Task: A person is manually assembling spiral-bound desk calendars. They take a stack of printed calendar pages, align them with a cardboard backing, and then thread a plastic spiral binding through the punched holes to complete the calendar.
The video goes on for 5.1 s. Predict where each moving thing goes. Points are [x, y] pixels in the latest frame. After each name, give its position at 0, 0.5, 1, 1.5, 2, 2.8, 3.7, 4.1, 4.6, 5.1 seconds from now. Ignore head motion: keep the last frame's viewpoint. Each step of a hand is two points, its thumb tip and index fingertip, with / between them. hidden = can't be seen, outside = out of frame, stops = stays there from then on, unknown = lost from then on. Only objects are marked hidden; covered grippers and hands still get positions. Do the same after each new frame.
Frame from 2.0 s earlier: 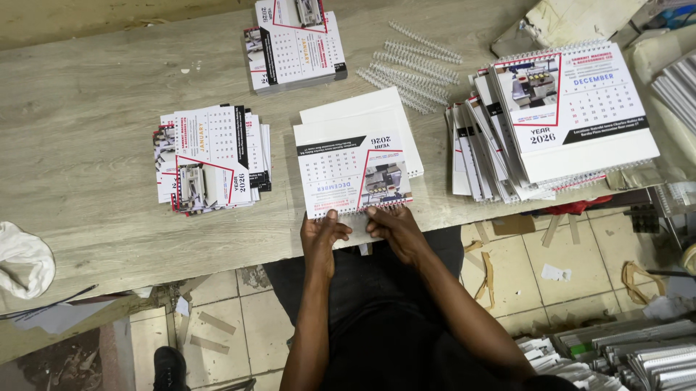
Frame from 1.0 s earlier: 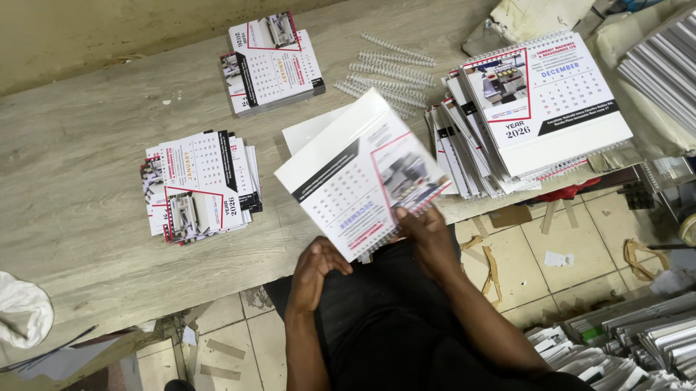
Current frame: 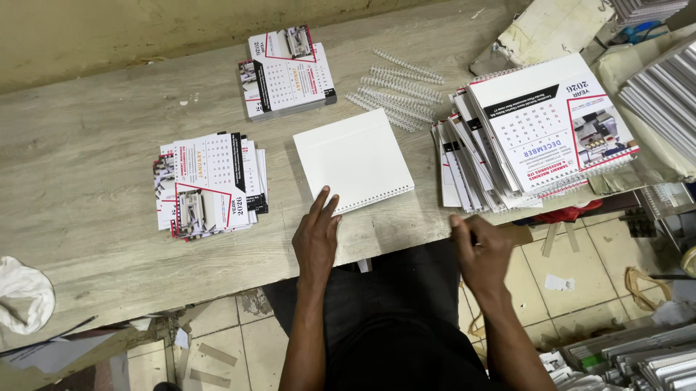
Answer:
white cardboard calendar backing: [353, 161] [349, 186] [348, 184] [348, 184] [348, 184] [362, 150] [341, 138] [336, 169] stops
set of printed calendar pages: [209, 185] [209, 185] [204, 184] [193, 174] [352, 236] [361, 190] [346, 175] [342, 198] stops
left hand: [338, 217]/[335, 198] [331, 239]/[332, 225] [250, 216]/[223, 201] [177, 221]/[179, 209] [283, 217]/[282, 202] [315, 200]/[316, 195] [322, 198]/[314, 186] [321, 218]/[310, 215] [287, 220]/[295, 215] [284, 221]/[294, 214]
right hand: [460, 215]/[461, 237] [414, 224]/[424, 244] [387, 236]/[397, 250] [395, 235]/[403, 250] [397, 223]/[391, 210] [395, 182]/[417, 146] [384, 189]/[393, 160] [414, 128]/[410, 121] [411, 127]/[406, 120] [403, 125]/[402, 115]

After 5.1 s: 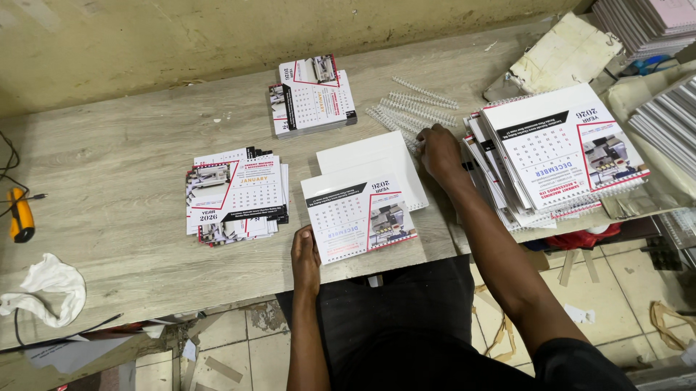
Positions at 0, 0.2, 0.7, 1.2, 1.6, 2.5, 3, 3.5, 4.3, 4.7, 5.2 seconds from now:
white spiral binding coil: hidden hidden [397, 118] [407, 122] [423, 121] [419, 224] [410, 229] [413, 229] [407, 224] stops
white spiral binding coil: hidden hidden [399, 121] [409, 125] [425, 126] [422, 228] [432, 250] [435, 262] [413, 226] [421, 226] [414, 224]
left hand: [305, 233]/[315, 227] [304, 234]/[315, 227] [303, 234]/[315, 227] [298, 235]/[310, 229] [311, 220]/[307, 209] [412, 229]/[419, 220] [413, 235]/[408, 226] [412, 236]/[406, 228] [407, 234]/[403, 223] [405, 232]/[402, 222] [400, 234]/[402, 225]
right hand: [421, 148]/[420, 138] [421, 135]/[418, 133] [418, 125]/[413, 115] [417, 131]/[417, 120] [445, 151]/[451, 146] [429, 234]/[425, 228] [426, 231]/[421, 225] [429, 229]/[418, 226] [417, 227]/[408, 218] stops

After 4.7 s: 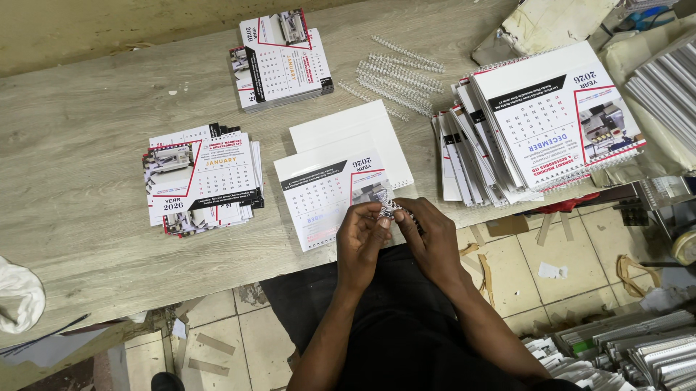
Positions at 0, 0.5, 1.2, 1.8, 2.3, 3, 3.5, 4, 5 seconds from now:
white spiral binding coil: [387, 210] [387, 210] [388, 210] [383, 232] [377, 242] [374, 244] [377, 245] [377, 254] [371, 249]
white spiral binding coil: [402, 212] [394, 209] [394, 208] [386, 206] [383, 214] stops
left hand: [385, 219]/[382, 207] [380, 221]/[382, 210] [387, 222]/[382, 212] [385, 219]/[375, 194] [383, 222]/[378, 200] [383, 222]/[373, 197] [379, 223]/[375, 194] [369, 217]/[376, 191] [377, 226]/[383, 197]
right hand: [398, 211]/[393, 202] [399, 213]/[394, 204] [395, 213]/[396, 201] [393, 215]/[390, 201] stops

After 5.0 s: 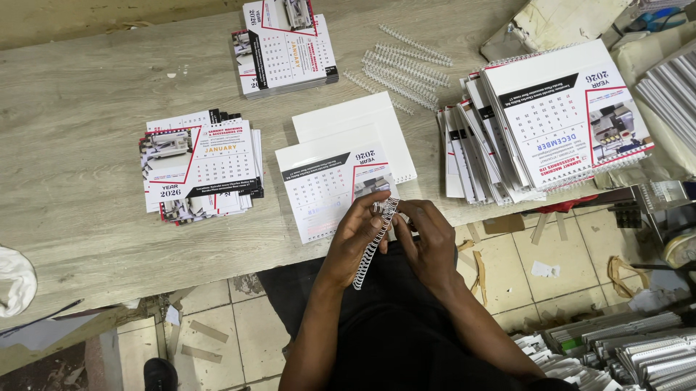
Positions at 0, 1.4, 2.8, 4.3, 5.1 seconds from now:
white spiral binding coil: [373, 244] hidden [371, 266] [351, 228] [352, 225]
white spiral binding coil: [386, 209] [431, 162] [415, 146] stops
left hand: [380, 220]/[386, 191] [390, 251]/[400, 246] [378, 263]/[386, 261] [315, 237]/[318, 238] [310, 227]/[317, 240]
right hand: [395, 215]/[394, 205] [433, 175]/[445, 168] [372, 274]/[381, 246] [347, 228]/[350, 239] [333, 225]/[333, 240]

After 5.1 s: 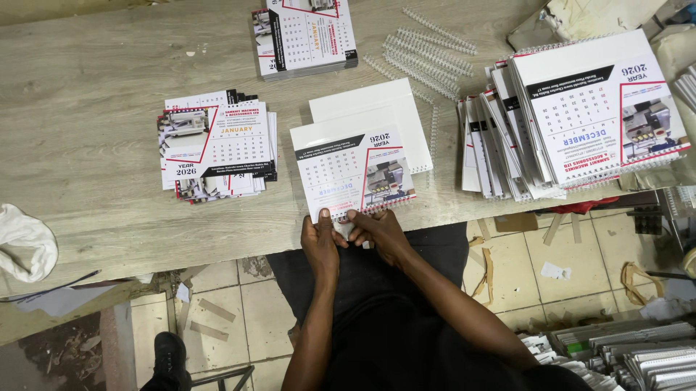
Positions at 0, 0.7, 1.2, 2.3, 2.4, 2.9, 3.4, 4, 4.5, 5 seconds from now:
white cardboard calendar backing: [349, 139] [349, 136] [349, 137] [357, 144] [355, 146] [399, 223] [644, 115] [617, 126] stops
set of printed calendar pages: [355, 175] [353, 173] [353, 172] [358, 181] [356, 183] [405, 223] [651, 76] [608, 79] stops
white spiral binding coil: [365, 212] [360, 209] [364, 209] [361, 217] [361, 220] [412, 216] [638, 6] [591, 30] stops
set of printed calendar pages: [216, 144] [216, 144] [216, 144] [216, 144] [216, 144] [216, 144] [216, 144] [216, 144] [209, 141] [323, 227]
left hand: [323, 211]/[330, 225] [344, 206]/[348, 220] [359, 204]/[364, 217] [336, 214]/[333, 219] [333, 217]/[341, 224] [351, 221]/[367, 221] [321, 212]/[328, 209] [272, 162]/[247, 153] [252, 157]/[245, 154] [285, 234]/[304, 219]
right hand: [347, 210]/[346, 226] [370, 204]/[365, 218] [393, 196]/[390, 205] [380, 209]/[383, 219] [373, 213]/[375, 223] [491, 201]/[486, 189] [637, 12]/outside [355, 237]/[347, 229] [384, 238]/[379, 233] [377, 247]/[383, 200]

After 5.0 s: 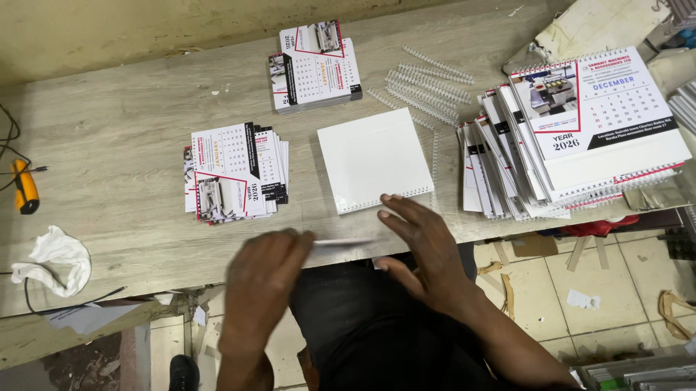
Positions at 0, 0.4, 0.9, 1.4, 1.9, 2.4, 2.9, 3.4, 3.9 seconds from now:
white spiral binding coil: [435, 157] [435, 157] [435, 157] [435, 157] [435, 157] [435, 157] [435, 157] [432, 156] [433, 205]
set of printed calendar pages: [326, 244] [409, 254] [443, 218] [376, 190] [388, 186] [383, 178] [373, 190] [371, 196] [371, 197]
white cardboard calendar backing: [375, 160] [375, 160] [369, 168] [372, 199] [390, 164] [383, 162] [370, 158] [369, 164] [369, 165]
left hand: [291, 251]/[307, 236] [328, 187]/[323, 184] [342, 204]/[327, 196] [324, 205]/[325, 202] [336, 199]/[335, 189] [349, 183]/[344, 171] [334, 218]/[341, 222] [333, 223]/[339, 228] [305, 245]/[310, 242]
right hand: [374, 262]/[377, 218] [439, 251]/[435, 245] [485, 226]/[477, 218] [419, 188]/[413, 176] [427, 189]/[436, 165] [413, 185]/[416, 168] [403, 198]/[414, 177] [443, 189]/[435, 177] [445, 232]/[448, 224]

